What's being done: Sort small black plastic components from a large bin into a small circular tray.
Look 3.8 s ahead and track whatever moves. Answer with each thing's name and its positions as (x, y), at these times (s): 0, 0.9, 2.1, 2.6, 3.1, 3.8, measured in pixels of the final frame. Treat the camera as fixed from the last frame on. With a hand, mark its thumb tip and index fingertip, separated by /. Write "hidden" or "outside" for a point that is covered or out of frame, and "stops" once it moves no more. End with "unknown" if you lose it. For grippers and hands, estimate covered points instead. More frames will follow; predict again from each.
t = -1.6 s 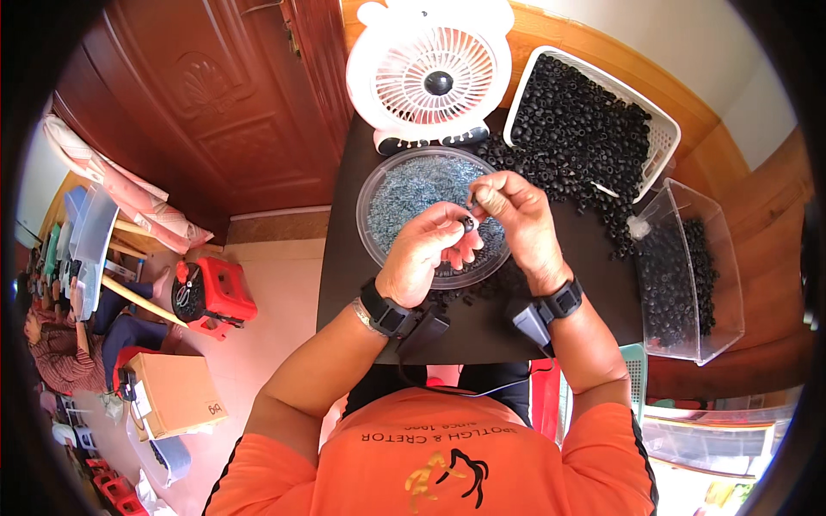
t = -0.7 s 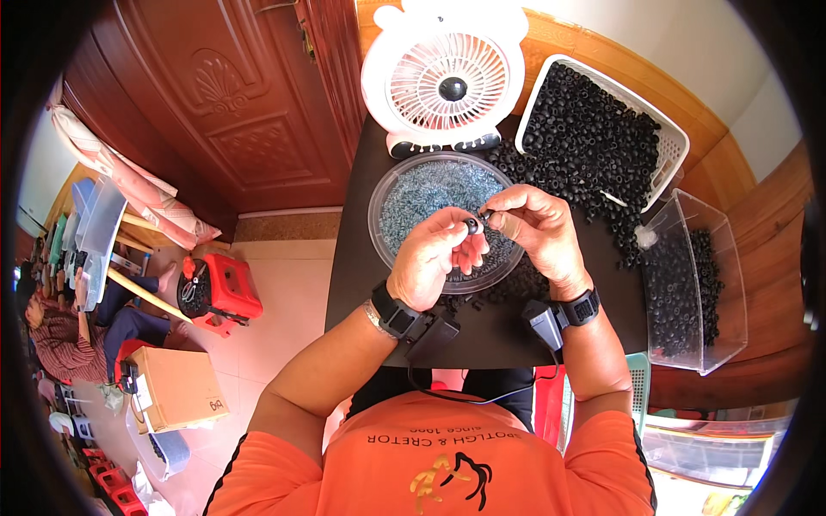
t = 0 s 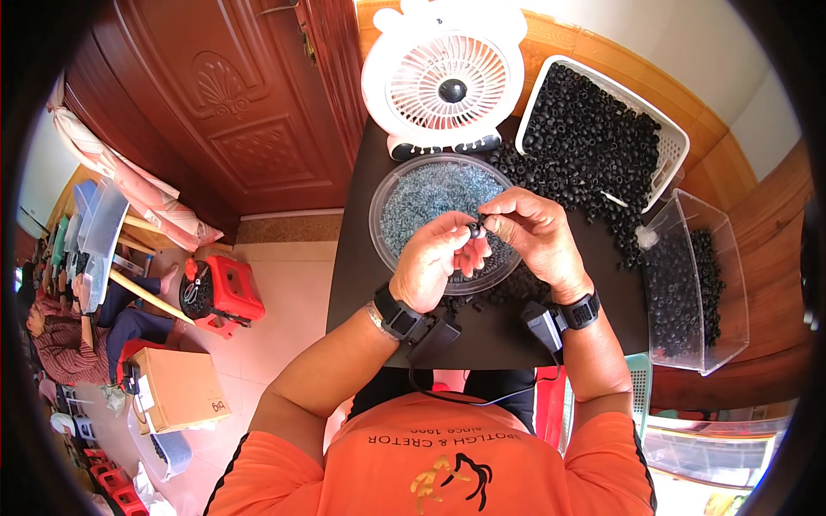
tiny black plastic insert: (481, 219) (479, 218) (463, 217) hidden hidden hidden
right hand: (490, 224)/(484, 214) (488, 219)/(485, 213) (461, 240)/(469, 216) (463, 244)/(465, 215) (467, 241)/(473, 213) (457, 246)/(461, 217)

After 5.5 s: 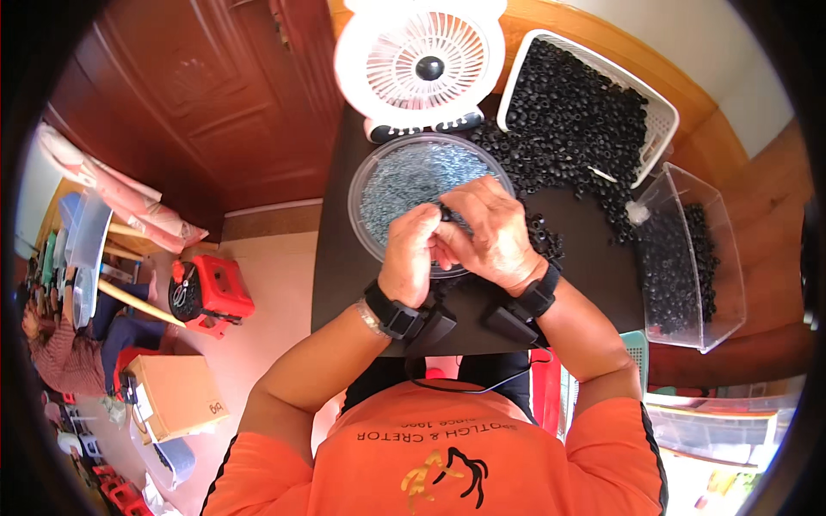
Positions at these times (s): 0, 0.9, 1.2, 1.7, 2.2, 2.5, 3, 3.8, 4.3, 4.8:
small black plastic cap: hidden hidden hidden hidden hidden hidden hidden hidden (573, 244) (551, 211)
right hand: (448, 225)/(450, 201) (448, 225)/(453, 198) (450, 226)/(453, 201) (450, 219)/(453, 199) (731, 193)/(748, 194) (652, 199)/(650, 194) (582, 199)/(603, 178) (604, 215)/(610, 198) (573, 251)/(575, 236) (551, 221)/(554, 212)

